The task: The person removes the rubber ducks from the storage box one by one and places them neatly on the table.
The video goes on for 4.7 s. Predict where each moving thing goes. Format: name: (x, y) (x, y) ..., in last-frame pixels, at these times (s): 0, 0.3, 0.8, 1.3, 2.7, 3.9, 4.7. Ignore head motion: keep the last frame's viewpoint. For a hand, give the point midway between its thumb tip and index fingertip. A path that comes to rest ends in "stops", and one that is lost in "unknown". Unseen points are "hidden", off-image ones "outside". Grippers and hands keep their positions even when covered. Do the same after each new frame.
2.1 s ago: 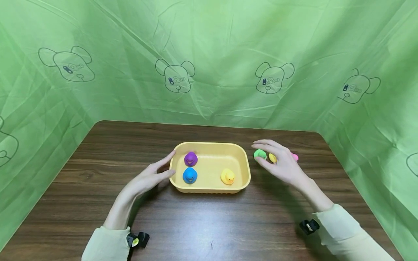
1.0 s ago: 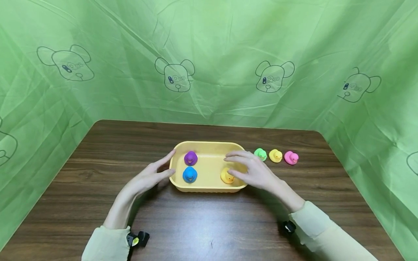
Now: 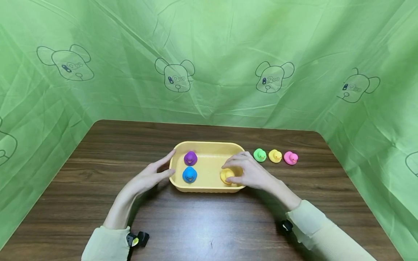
yellow rubber duck: (227, 176) (227, 176) (227, 176) (227, 176) (247, 163) (267, 164) (268, 164)
right hand: (224, 176) (224, 177) (225, 179) (225, 178) (245, 164) (267, 163) (268, 163)

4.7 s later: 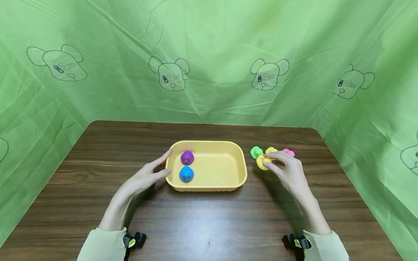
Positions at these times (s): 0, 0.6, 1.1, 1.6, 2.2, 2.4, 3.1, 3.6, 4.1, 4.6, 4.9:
yellow rubber duck: (264, 162) (263, 163) (261, 167) (260, 169) stops
right hand: (264, 161) (264, 162) (262, 164) (261, 167) (259, 168) (259, 167) (264, 159) (260, 148) (230, 148) (204, 154) (194, 159)

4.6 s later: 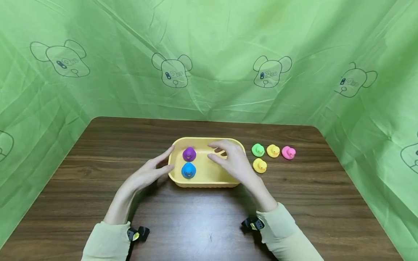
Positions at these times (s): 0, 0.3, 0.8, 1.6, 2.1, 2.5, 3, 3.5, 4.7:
blue rubber duck: (189, 170) (189, 170) (189, 170) (189, 171) (189, 169) (194, 164) (206, 159) (219, 156) (268, 154)
right hand: (207, 151) (196, 155) (186, 163) (183, 173) (183, 171) (190, 165) (202, 160) (218, 157) (269, 155)

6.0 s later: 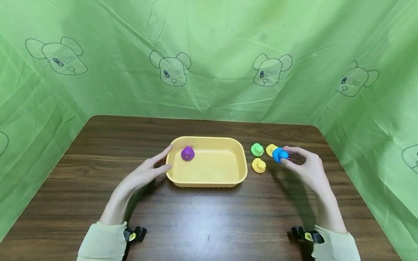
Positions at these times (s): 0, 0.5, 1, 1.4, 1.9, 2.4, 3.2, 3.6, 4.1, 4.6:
blue rubber duck: (280, 155) (280, 156) (279, 157) (278, 159) (278, 161) (278, 162) (277, 166) stops
right hand: (282, 155) (282, 155) (281, 157) (281, 159) (280, 159) (280, 161) (278, 165) stops

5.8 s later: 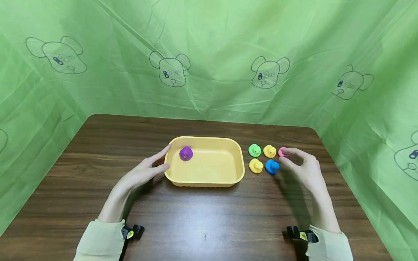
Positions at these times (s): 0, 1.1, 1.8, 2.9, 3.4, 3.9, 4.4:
right hand: (281, 154) (250, 142) (224, 141) (192, 145) (186, 147) (181, 150) (181, 154)

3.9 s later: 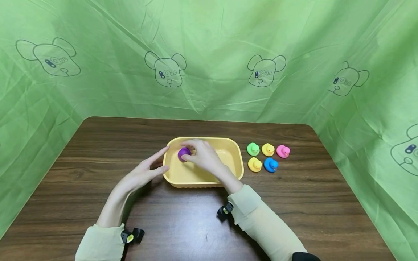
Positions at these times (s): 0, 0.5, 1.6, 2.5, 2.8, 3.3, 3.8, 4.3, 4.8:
purple rubber duck: (184, 154) (184, 154) (184, 156) (189, 151) (195, 148) (207, 145) (220, 143) (233, 142) (246, 143)
right hand: (179, 151) (179, 155) (178, 157) (185, 152) (191, 150) (205, 146) (218, 142) (233, 142) (246, 144)

